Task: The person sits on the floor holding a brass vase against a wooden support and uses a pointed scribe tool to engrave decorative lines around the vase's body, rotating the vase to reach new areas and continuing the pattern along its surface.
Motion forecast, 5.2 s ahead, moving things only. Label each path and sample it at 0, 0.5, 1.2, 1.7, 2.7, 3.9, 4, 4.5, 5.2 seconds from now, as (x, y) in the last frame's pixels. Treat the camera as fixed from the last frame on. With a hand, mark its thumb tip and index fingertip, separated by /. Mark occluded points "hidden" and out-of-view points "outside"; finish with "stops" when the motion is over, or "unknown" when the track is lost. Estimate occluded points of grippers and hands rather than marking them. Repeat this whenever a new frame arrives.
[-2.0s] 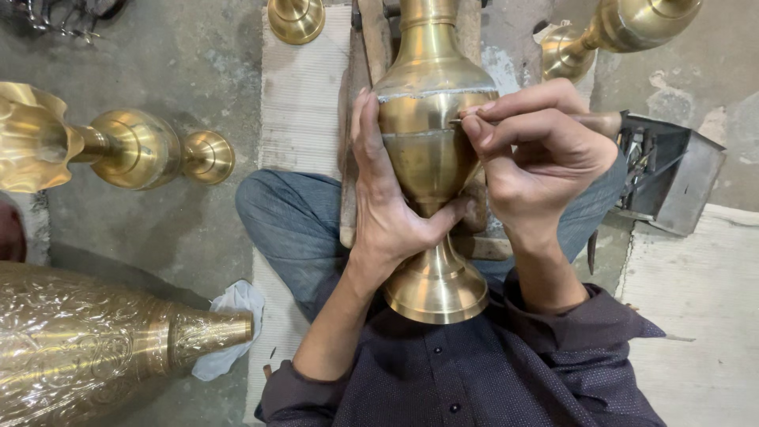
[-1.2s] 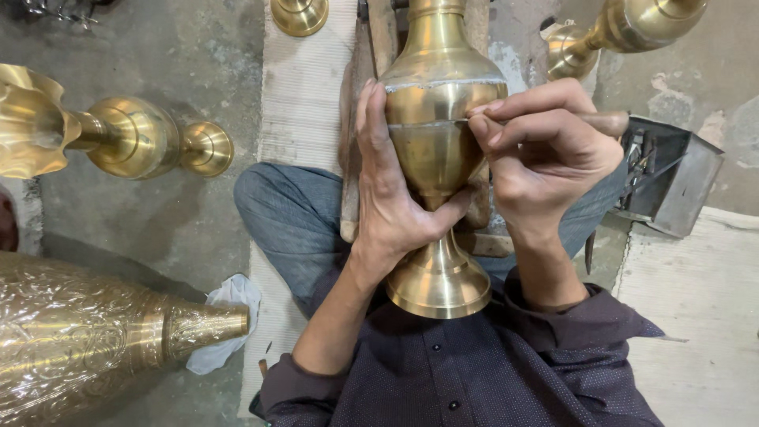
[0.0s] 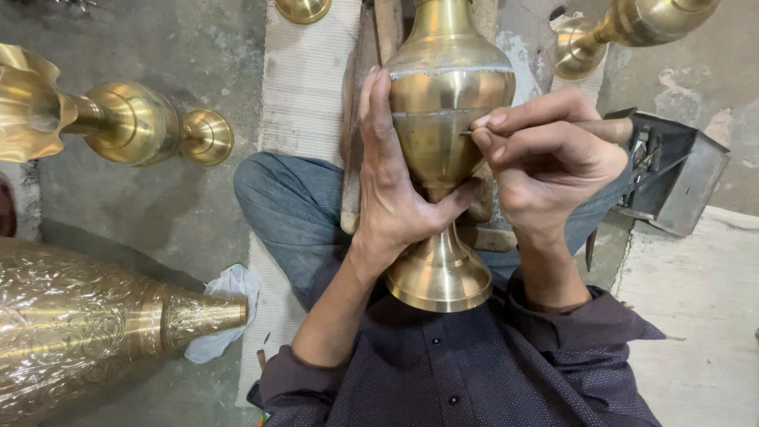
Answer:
brass vase with fluted rim and silver seams: (448, 107) (448, 108) (443, 105) (438, 107) (429, 106) (422, 160) (420, 158) (419, 155) (427, 164)
scribe with light brown wooden handle: (551, 130) (546, 137) (536, 150) (527, 161) (506, 181) hidden hidden hidden hidden
black metal dividers: hidden hidden hidden hidden hidden (564, 266) (556, 278) (568, 269) (609, 234)
left hand: (480, 186)/(375, 83) (476, 185)/(374, 82) (467, 183)/(370, 79) (462, 187)/(363, 82) (451, 183)/(356, 77) (438, 233)/(364, 158) (437, 232)/(364, 157) (438, 246)/(363, 152) (451, 225)/(403, 159)
right hand: (478, 126)/(498, 152) (474, 128)/(494, 155) (466, 142)/(485, 164) (458, 151)/(476, 176) (444, 167)/(457, 191) (562, 264)/(567, 255) (535, 270)/(544, 259) (568, 248)/(569, 248) (609, 240)/(637, 230)

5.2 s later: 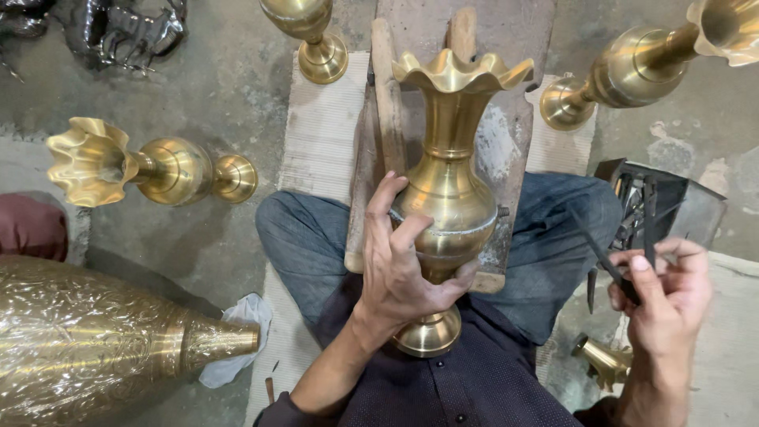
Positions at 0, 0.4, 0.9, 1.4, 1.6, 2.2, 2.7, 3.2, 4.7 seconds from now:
brass vase with fluted rim and silver seams: (446, 211) (446, 208) (447, 208) (454, 208) (453, 205) (456, 204) (463, 210) (466, 212) (477, 220)
black metal dividers: (629, 255) (602, 213) (583, 211) (584, 206) (578, 197) (517, 179) (519, 187) (514, 191) (518, 205)
left hand: (474, 262)/(425, 211) (474, 269)/(472, 228) (469, 266)/(484, 229) (476, 268)/(486, 232) (497, 262)/(428, 223) (496, 270)/(387, 207) (501, 278)/(401, 210) (503, 277)/(408, 212) (510, 278)/(426, 222)
right hand: (629, 261)/(655, 248) (575, 248)/(590, 163) (557, 250)/(542, 172) (559, 243)/(535, 165) (569, 242)/(523, 163) (539, 196)/(470, 192) (538, 207)/(475, 201) (535, 208)/(476, 206) (539, 197)/(487, 185)

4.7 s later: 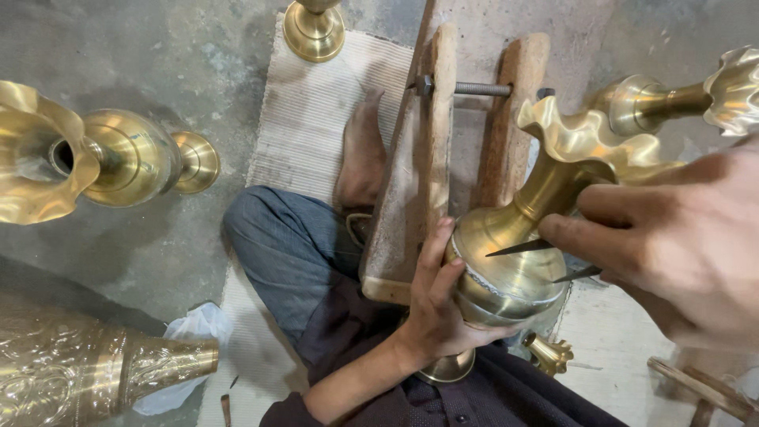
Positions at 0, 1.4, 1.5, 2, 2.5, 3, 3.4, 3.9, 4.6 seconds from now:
brass vase with fluted rim and silver seams: (510, 259) (535, 268) (541, 269) (539, 272) (541, 272) (538, 273) (538, 270) (554, 276) (519, 282)
black metal dividers: (575, 255) (617, 287) (611, 282) hidden hidden hidden hidden (603, 247) (564, 280)
left hand: (524, 326)/(459, 261) (539, 329)/(589, 295) (544, 328)/(594, 295) (543, 324)/(600, 298) (557, 319)/(599, 298) (561, 319)/(598, 299) (550, 321)/(590, 297) (569, 331)/(542, 273) (512, 344)/(473, 252)
right hand: (605, 250)/(532, 219) (651, 277)/(607, 269) (635, 280)/(640, 261) (671, 277)/(668, 256) (677, 286)/(669, 257) (676, 281)/(669, 253) (679, 281)/(647, 263) (581, 262)/(600, 219) (535, 285)/(565, 270)

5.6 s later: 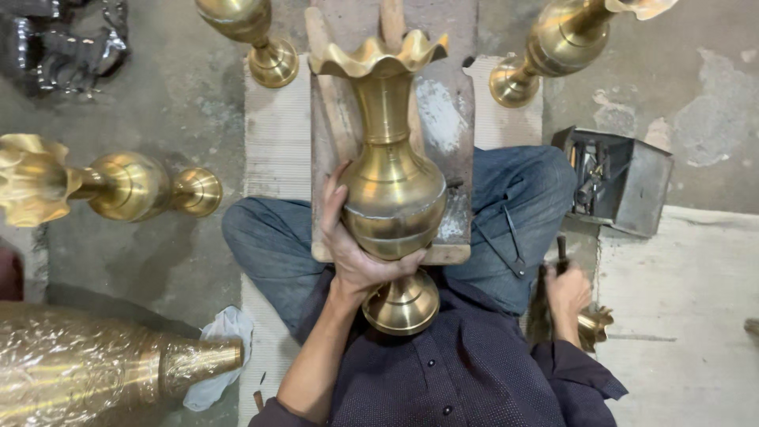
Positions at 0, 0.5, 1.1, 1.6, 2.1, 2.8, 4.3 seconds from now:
scribe with dark brown handle: hidden hidden (591, 248) (507, 174) (459, 178) (472, 182) (474, 190)
left hand: (427, 248)/(342, 187) (425, 252)/(341, 182) (411, 242)/(332, 163) (424, 252)/(329, 188) (423, 249)/(329, 191) (432, 251)/(334, 195) (436, 253)/(338, 196)
right hand: (542, 252)/(561, 251) (539, 241)/(565, 235) (584, 235)/(594, 241) (477, 186)/(538, 127) (413, 187)/(423, 160) (420, 192)/(430, 199) (421, 198)/(433, 208)

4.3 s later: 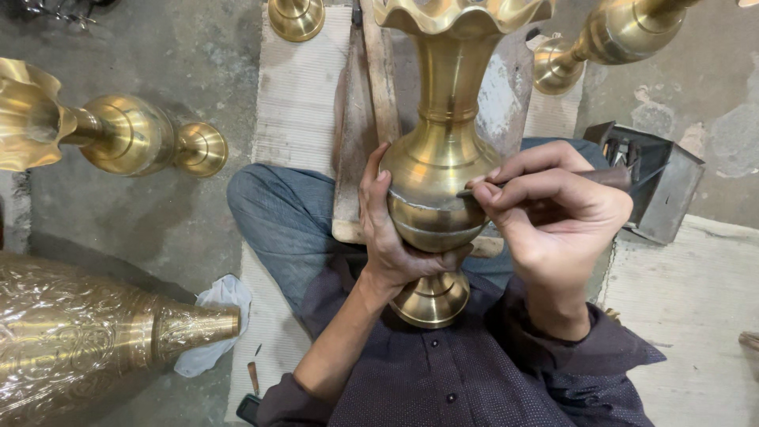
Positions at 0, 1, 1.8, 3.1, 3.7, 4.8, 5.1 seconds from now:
brass vase with fluted rim and silver seams: (441, 184) (439, 173) (436, 158) (436, 159) (432, 146) (430, 132) (430, 132)
scribe with dark brown handle: (549, 184) (550, 165) (544, 138) (546, 157) (541, 134) (533, 119) (532, 125)
left hand: (477, 247)/(382, 173) (477, 234)/(381, 156) (471, 223)/(378, 137) (467, 223)/(376, 138) (464, 205)/(369, 127) (430, 190)/(366, 112) (421, 186)/(367, 112)
right hand: (480, 185)/(495, 200) (482, 162)/(495, 169) (481, 137)/(492, 152) (476, 156)/(492, 171) (474, 132)/(488, 141) (469, 117)/(483, 136) (468, 127)/(483, 146)

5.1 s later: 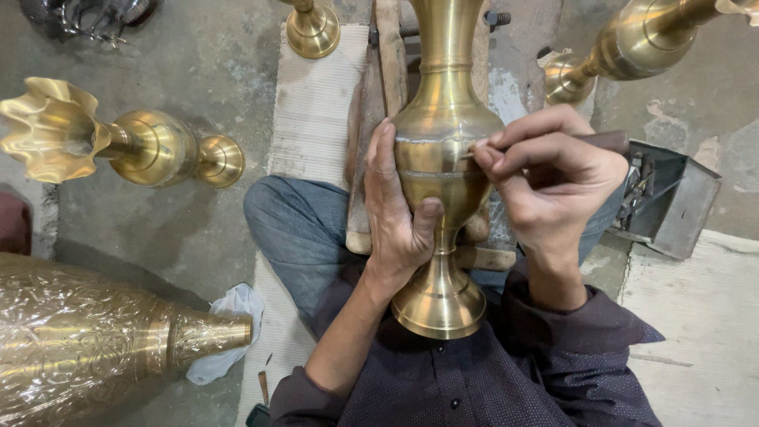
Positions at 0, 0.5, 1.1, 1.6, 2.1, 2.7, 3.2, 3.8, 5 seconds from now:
scribe with dark brown handle: (547, 147) (549, 148) (549, 156) (550, 161) (547, 170) (545, 181) (546, 184) (544, 186) (544, 199)
right hand: (483, 148)/(498, 167) (482, 141)/(496, 163) (485, 147)/(503, 162) (485, 157)/(506, 179) (483, 164)/(500, 184) (478, 167)/(499, 194) (479, 174)/(500, 200) (478, 177)/(499, 201) (479, 193)/(501, 215)

